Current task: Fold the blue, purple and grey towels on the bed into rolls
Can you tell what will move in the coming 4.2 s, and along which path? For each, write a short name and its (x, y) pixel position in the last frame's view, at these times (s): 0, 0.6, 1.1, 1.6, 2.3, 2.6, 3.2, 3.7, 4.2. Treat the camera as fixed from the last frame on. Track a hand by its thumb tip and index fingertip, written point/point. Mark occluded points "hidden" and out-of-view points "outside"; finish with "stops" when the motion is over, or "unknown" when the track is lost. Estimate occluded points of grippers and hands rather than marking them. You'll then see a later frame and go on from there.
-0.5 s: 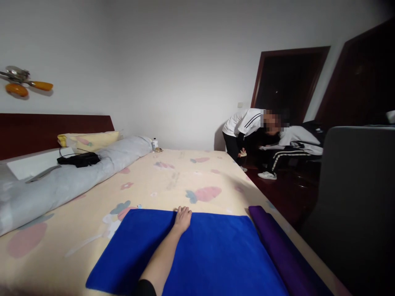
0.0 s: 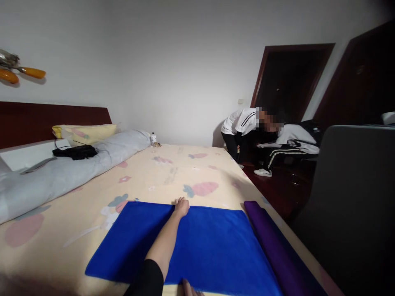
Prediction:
blue towel: (185, 244) (177, 235) (185, 215) (184, 213) (183, 214) (183, 213) (183, 174) (184, 224) (185, 239)
left hand: (192, 206)/(190, 201) (172, 173)/(171, 174) (147, 167)/(150, 166) (147, 169)/(148, 169) (145, 177)/(144, 177) (145, 176)/(143, 177) (155, 153)/(154, 153) (147, 250)/(149, 250) (136, 274)/(143, 276)

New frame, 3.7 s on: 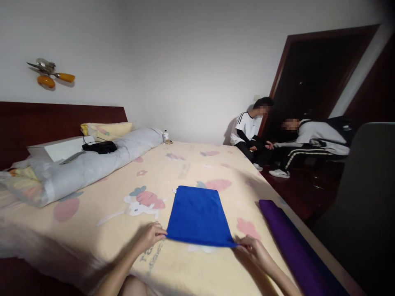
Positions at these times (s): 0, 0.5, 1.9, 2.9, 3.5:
blue towel: (199, 216) (199, 231) stops
left hand: (167, 236)/(168, 236) (157, 255)/(163, 258) (194, 237)/(195, 222) (185, 211)/(185, 203) (187, 205)/(186, 197)
right hand: (236, 242)/(235, 247) (243, 275)/(238, 274) (196, 240)/(196, 225) (208, 216)/(210, 207) (206, 208)/(209, 201)

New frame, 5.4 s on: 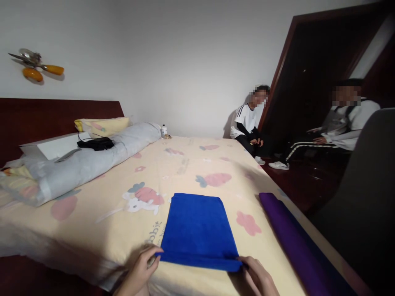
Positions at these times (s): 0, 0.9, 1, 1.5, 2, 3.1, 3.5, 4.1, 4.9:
left hand: (159, 255)/(164, 253) (194, 261)/(198, 237) (185, 259)/(190, 238) (158, 252)/(173, 245) (163, 234)/(169, 224) (162, 243)/(174, 233) (160, 245)/(167, 239) (175, 237)/(181, 219) (160, 246)/(174, 236)

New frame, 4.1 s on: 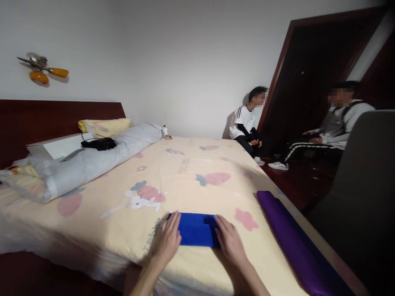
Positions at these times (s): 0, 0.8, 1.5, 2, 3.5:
blue towel: (197, 229) (197, 228) (196, 216) (196, 216) (211, 211)
left hand: (176, 232)/(182, 215) (162, 240)/(175, 231) (168, 214)/(172, 207) (186, 225)/(190, 209) (198, 242)/(199, 235)
right hand: (217, 231)/(213, 218) (230, 243)/(223, 232) (224, 214)/(221, 209) (207, 226)/(205, 209) (220, 191)/(213, 184)

